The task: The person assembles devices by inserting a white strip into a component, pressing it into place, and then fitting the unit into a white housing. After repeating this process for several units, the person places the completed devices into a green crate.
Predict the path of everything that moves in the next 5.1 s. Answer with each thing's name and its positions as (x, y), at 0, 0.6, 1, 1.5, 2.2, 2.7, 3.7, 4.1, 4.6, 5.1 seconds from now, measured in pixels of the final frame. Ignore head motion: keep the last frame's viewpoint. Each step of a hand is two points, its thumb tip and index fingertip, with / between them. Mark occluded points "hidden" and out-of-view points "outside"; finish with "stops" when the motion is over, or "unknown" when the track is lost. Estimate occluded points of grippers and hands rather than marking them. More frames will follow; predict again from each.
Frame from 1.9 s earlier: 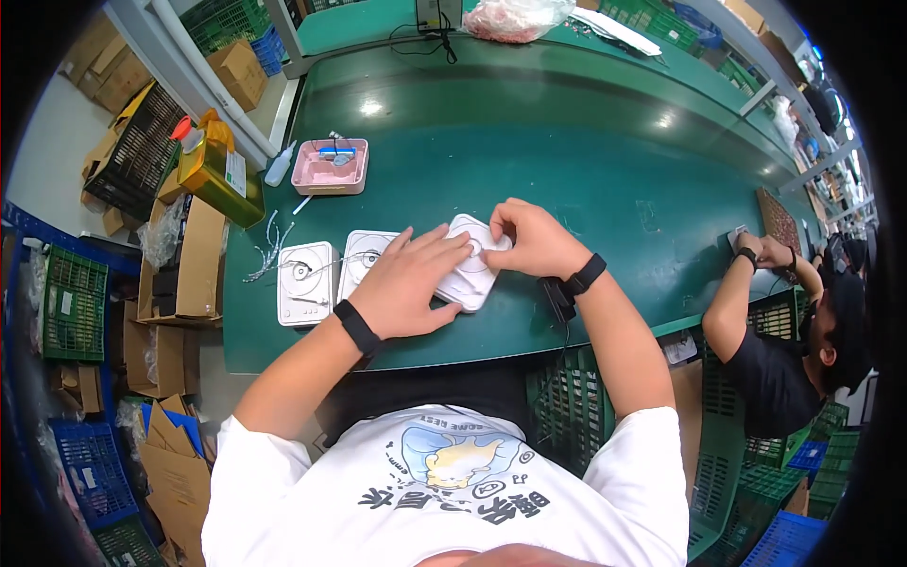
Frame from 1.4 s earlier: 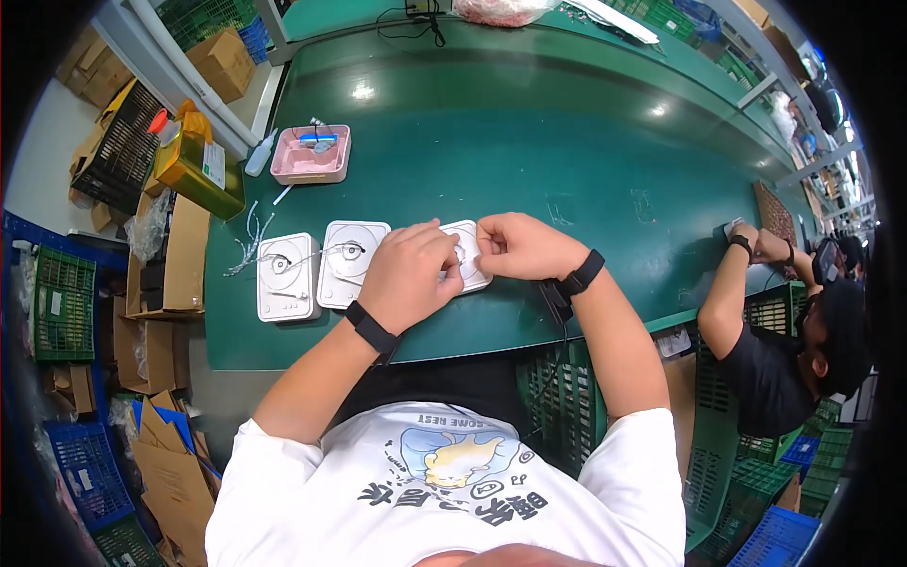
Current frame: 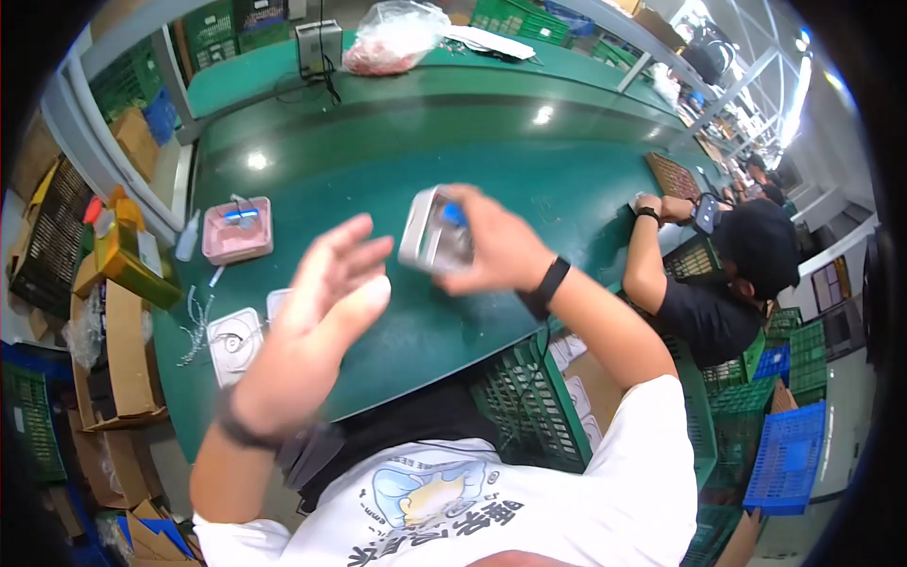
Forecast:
white turntable-style device: (438, 231) (557, 200) (541, 200) (541, 200) (541, 200) (541, 200) hidden hidden hidden hidden
white turntable-style device: (279, 308) (279, 308) (279, 308) (332, 302) (350, 269) (341, 267) (329, 258) (327, 262) (331, 262) (336, 261)
left hand: (373, 281)/(376, 232) (428, 136)/(351, 88) (242, 360)/(220, 288) (314, 366)/(278, 283) (385, 325)/(344, 237) unknown
right hand: (450, 280)/(454, 193) (518, 190)/(556, 170) (383, 295)/(386, 213) (390, 332)/(351, 252) (385, 258)/(386, 250) (382, 263)/(386, 251) (382, 274)/(379, 259) (381, 281)/(373, 269) (379, 272)/(380, 264) (379, 271)/(379, 263)

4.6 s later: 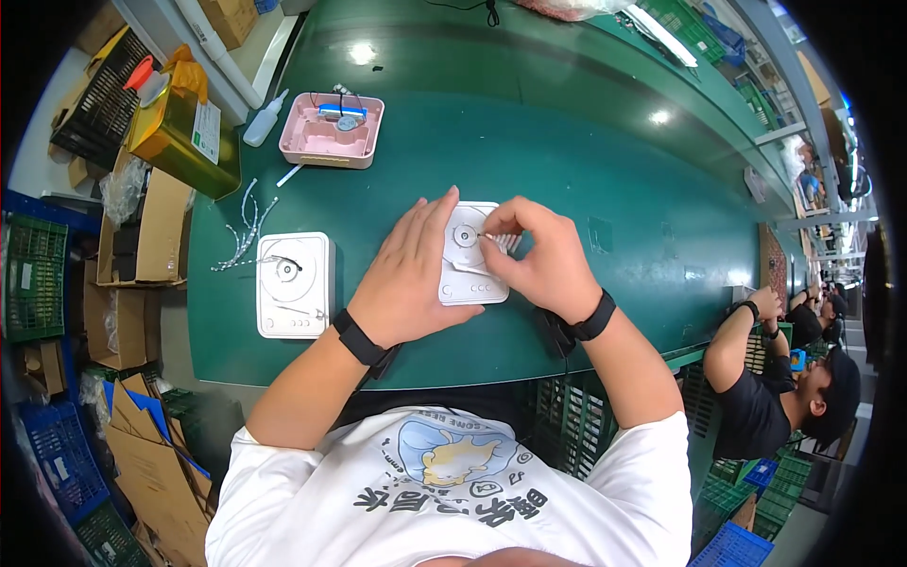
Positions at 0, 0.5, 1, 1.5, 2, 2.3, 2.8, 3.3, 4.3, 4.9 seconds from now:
left hand: (469, 302)/(455, 191) (467, 302)/(452, 190) (467, 302)/(450, 189) (467, 301)/(451, 190) (469, 302)/(453, 192) (468, 301)/(452, 190) (469, 296)/(451, 190) (439, 226)/(426, 220) (453, 295)/(443, 260) (443, 309)/(447, 229)
right hand: (487, 240)/(491, 232) (487, 239)/(490, 230) (485, 238)/(490, 229) (484, 241)/(490, 231) (484, 239)/(489, 226) (483, 234)/(489, 218) (475, 228)/(483, 196) (478, 230)/(471, 209) (476, 245)/(453, 227) (473, 264)/(481, 254)

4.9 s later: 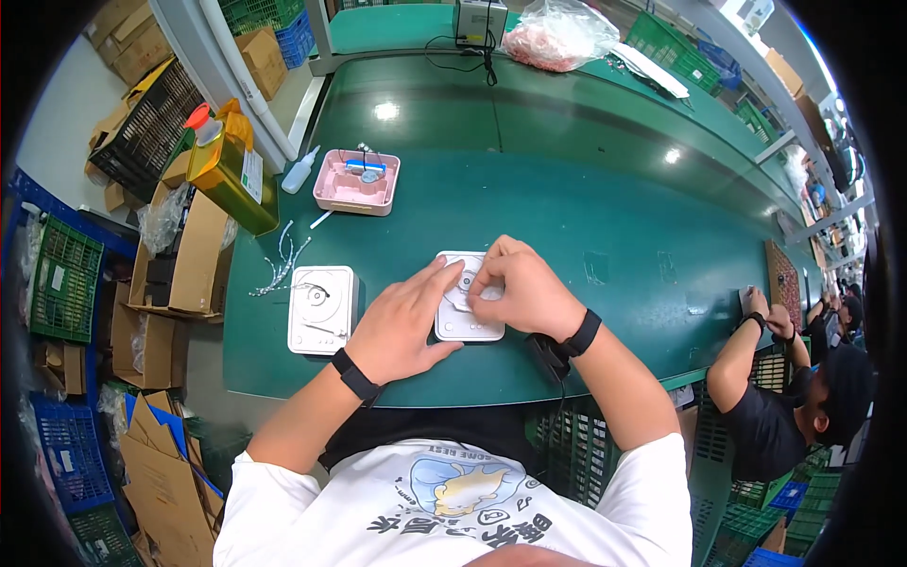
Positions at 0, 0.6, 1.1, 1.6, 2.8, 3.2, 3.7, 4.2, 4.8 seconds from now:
white turntable-style device: (466, 296) (472, 295) (475, 293) (474, 309) (652, 240) (761, 308) stops
white turntable-style device: (322, 309) (322, 309) (322, 309) (322, 309) (322, 310) (407, 294) (473, 310) stops
left hand: (453, 340)/(454, 268) (449, 341)/(459, 290) (452, 339)/(469, 293) (456, 320)/(451, 315) (331, 314)/(293, 239) (411, 342)/(388, 231) (454, 284)/(456, 253) (446, 294)/(450, 268) (441, 294)/(448, 267)
right hand: (478, 299)/(485, 291) (484, 291)/(488, 278) (483, 290)/(491, 274) (478, 317)/(491, 304) (631, 251)/(671, 224) (567, 256)/(581, 220) (498, 284)/(499, 273) (481, 302)/(483, 285) (481, 295)/(482, 288)

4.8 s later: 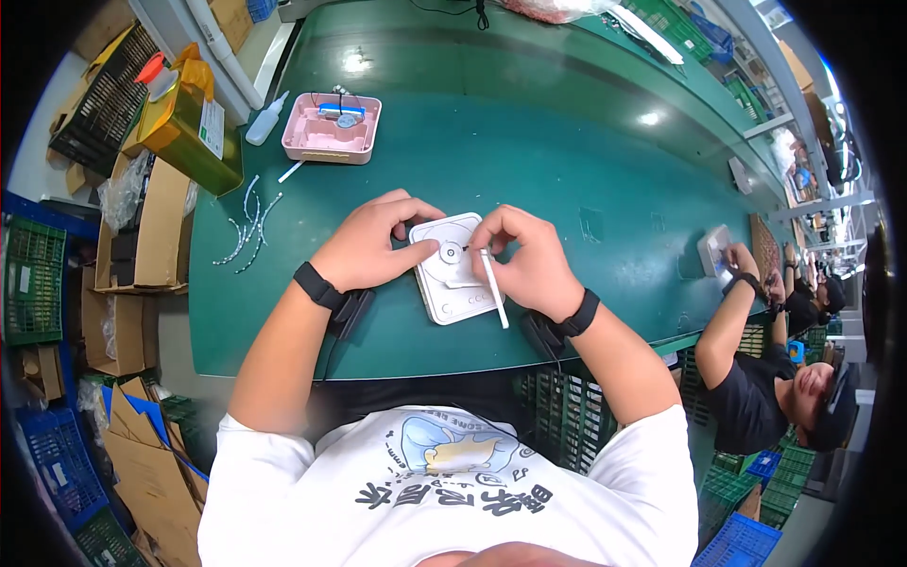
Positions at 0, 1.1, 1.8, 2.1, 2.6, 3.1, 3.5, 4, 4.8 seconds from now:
white turntable-style device: (458, 268) (423, 266) stops
left hand: (430, 248)/(437, 218) (397, 238)/(405, 212) stops
right hand: (474, 250)/(476, 242) (448, 248)/(446, 245) (439, 260)/(434, 255) (446, 262)/(443, 258) (449, 244)/(446, 234) (452, 243)/(452, 231) (453, 242)/(458, 232) (446, 247)/(450, 233) (446, 242)/(451, 228)

